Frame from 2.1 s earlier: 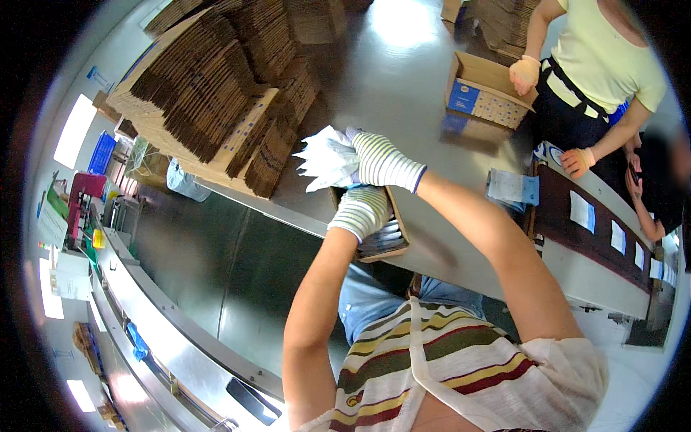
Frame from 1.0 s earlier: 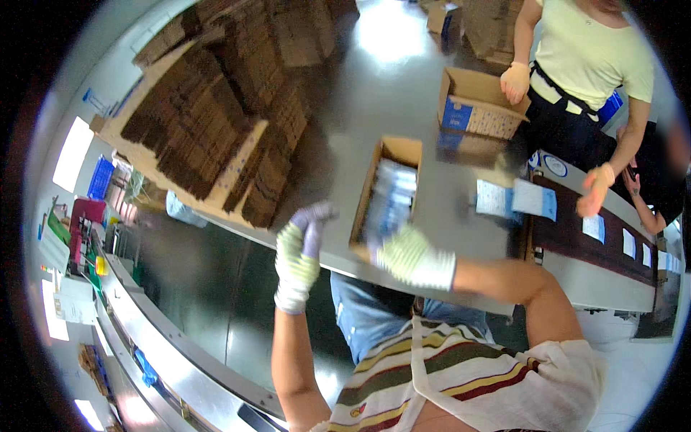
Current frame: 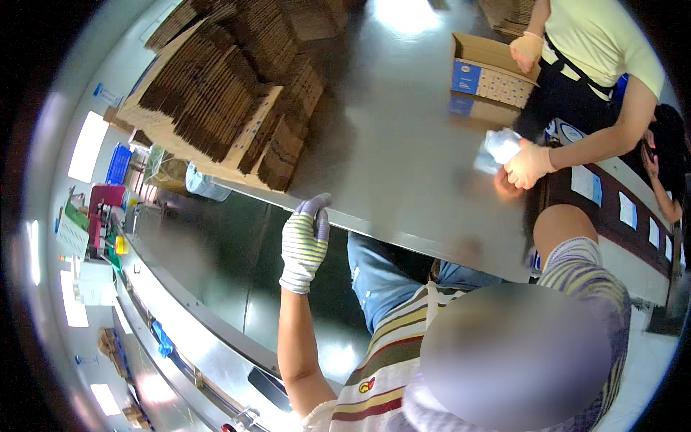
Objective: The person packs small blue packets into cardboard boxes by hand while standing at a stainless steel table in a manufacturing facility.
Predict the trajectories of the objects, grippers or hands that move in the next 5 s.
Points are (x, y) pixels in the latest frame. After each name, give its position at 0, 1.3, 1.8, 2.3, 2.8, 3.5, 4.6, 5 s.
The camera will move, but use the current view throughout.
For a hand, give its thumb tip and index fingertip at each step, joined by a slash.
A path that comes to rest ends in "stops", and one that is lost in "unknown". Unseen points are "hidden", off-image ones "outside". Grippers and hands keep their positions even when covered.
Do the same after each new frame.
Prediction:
brown cardboard box with blue label: hidden (121, 72) (352, 121) (383, 209) (379, 191) (377, 189) (394, 172) (396, 200)
left hand: (319, 216)/(324, 204) (117, 119)/(105, 110) (240, 196)/(240, 186) (291, 203)/(285, 197) (333, 226)/(314, 186) (381, 209)/(354, 216) (385, 222)/(371, 201) (385, 254)/(388, 252)
right hand: (468, 273)/(437, 276) (409, 224)/(402, 213) (472, 116)/(465, 110) (442, 178)/(439, 174) (428, 167)/(432, 139) (417, 210)/(426, 196) (394, 197)/(414, 142) (374, 215)/(372, 197)

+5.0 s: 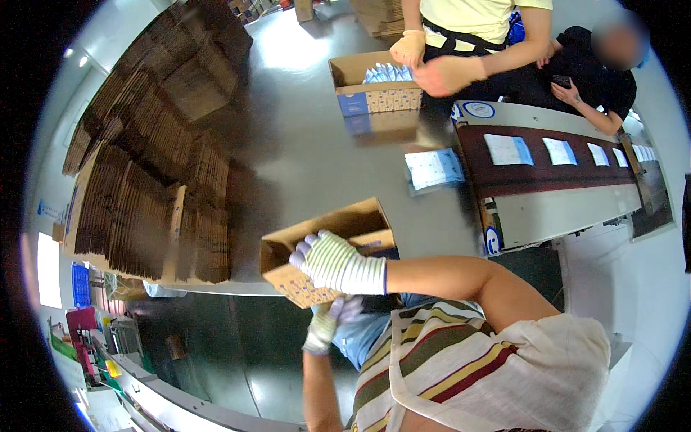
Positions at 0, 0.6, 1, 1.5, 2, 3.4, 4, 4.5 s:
brown cardboard box with blue label: (327, 251) (320, 234) (295, 248) (298, 235) (291, 237) (289, 245) stops
bunch of blue and white packets: hidden hidden hidden hidden (432, 175) (432, 175) (432, 175) (407, 232)
left hand: (340, 301)/(344, 296) (336, 306)/(326, 286) (339, 295)/(319, 273) (352, 278)/(332, 280) (349, 274)/(329, 274) stops
right hand: (312, 273)/(303, 257) (317, 255)/(314, 240) (296, 243)/(284, 230) (310, 223)/(295, 212) (378, 263)/(374, 244) (438, 201)/(432, 187) (451, 136)/(441, 130) (428, 234)/(417, 200)

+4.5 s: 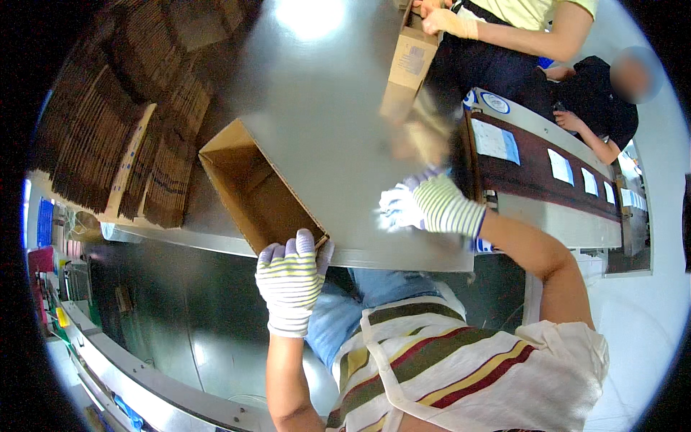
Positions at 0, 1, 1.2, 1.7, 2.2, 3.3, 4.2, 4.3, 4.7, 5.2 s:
brown cardboard box with blue label: (261, 192) (255, 196) (276, 207) (258, 207) (267, 196) (272, 195) (281, 217) (269, 208) (284, 196) (261, 201)
bunch of blue and white packets: (402, 205) (243, 225) (267, 218) (282, 243) (310, 255) (311, 247) (311, 249) (316, 249) (295, 250) (288, 240)
bunch of blue and white packets: hidden (434, 148) (434, 148) (434, 148) (434, 148) (382, 209) (214, 184) (217, 209) (256, 170) (277, 211)
left hand: (324, 244)/(304, 236) (321, 256)/(317, 235) (236, 186)/(232, 164) (286, 202)/(279, 195) (302, 232)/(289, 228) (300, 230)/(287, 226) (311, 220)/(302, 212) (311, 216)/(304, 203) (279, 178)/(268, 163) (281, 176)/(280, 173)
right hand: (416, 215)/(412, 176) (291, 226)/(272, 180) (305, 236)/(282, 193) (322, 269)/(307, 234) (338, 260)/(335, 221) (388, 227)/(385, 187) (254, 213)/(251, 147) (253, 221)/(244, 154) (281, 205)/(263, 154) (308, 294)/(289, 260)

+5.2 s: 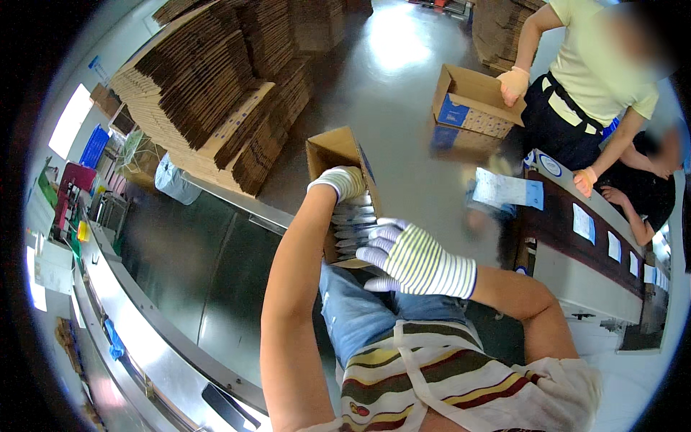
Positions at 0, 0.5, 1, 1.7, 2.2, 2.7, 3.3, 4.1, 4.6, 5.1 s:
brown cardboard box with blue label: (343, 197) (349, 201) (340, 207) (349, 202) (362, 205) (373, 212) (362, 200) (416, 10) stops
bunch of blue and white packets: (351, 240) (359, 257) (359, 260) (371, 255) (378, 251) (385, 250) (366, 246) hidden hidden hidden
bunch of blue and white packets: (352, 211) (360, 224) (370, 241) (378, 237) (385, 235) (376, 224) (365, 209) hidden hidden hidden
bunch of blue and white packets: (492, 194) (492, 194) (480, 193) (451, 232) (369, 124) (344, 158) (358, 173) hidden hidden hidden
left hand: (362, 184)/(361, 182) (374, 217)/(366, 197) (377, 217)/(368, 198) (376, 218)/(367, 196) (384, 215)/(371, 197) (395, 216)/(382, 208) (331, 182)/(337, 176) (295, 215)/(296, 195) (151, 62)/(139, 58) unknown
right hand: (369, 276)/(363, 244) (397, 263)/(398, 245) (505, 195)/(497, 182) (447, 247)/(442, 224) (359, 157)/(363, 116) (360, 192)/(351, 157) (376, 271)/(372, 255) (376, 202)/(377, 172) (380, 224)/(380, 199) (395, 188)/(394, 175)

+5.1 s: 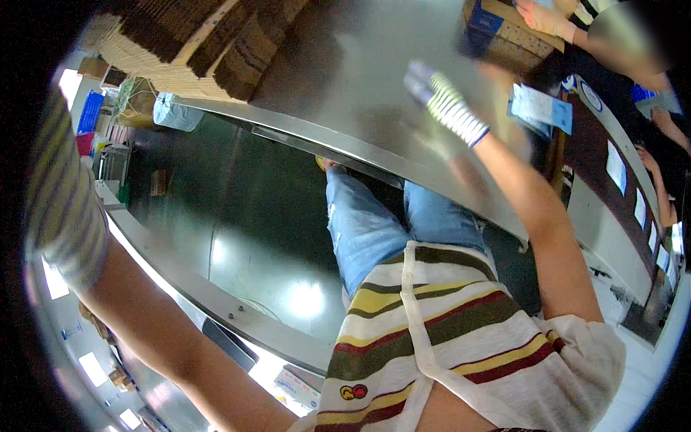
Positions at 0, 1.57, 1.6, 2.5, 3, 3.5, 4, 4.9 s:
brown cardboard box with blue label: hidden (372, 88) (369, 84) (377, 87) (371, 25) (367, 110) (374, 88) (382, 79)
right hand: (415, 82)/(413, 68) (410, 71)/(426, 65) (406, 76)/(428, 73) (402, 83)/(403, 72) (416, 60)/(455, 11) (345, 149)/(338, 107) (359, 92)/(367, 85) (399, 91)/(383, 72)

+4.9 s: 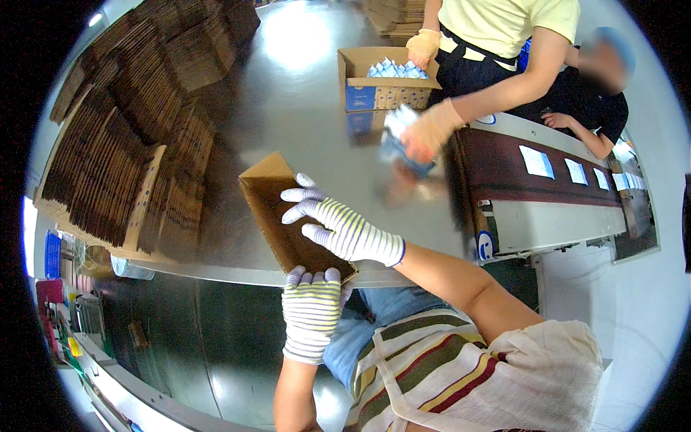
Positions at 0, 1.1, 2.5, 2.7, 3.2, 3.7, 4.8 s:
bunch of blue and white packets: hidden (434, 163) (434, 163) (434, 163) (418, 180) (360, 263) (312, 253)
left hand: (347, 284)/(332, 279) (349, 277)/(334, 279) (354, 273)/(334, 282) (354, 273)/(335, 283) (348, 276)/(330, 283) (353, 273)/(335, 280) (282, 191)/(281, 182)
right hand: (309, 228)/(291, 220) (301, 228)/(287, 225) (539, 168)/(537, 152) (513, 156)/(506, 141) (432, 187)/(424, 162) (452, 230)/(454, 233) (341, 267)/(318, 222)

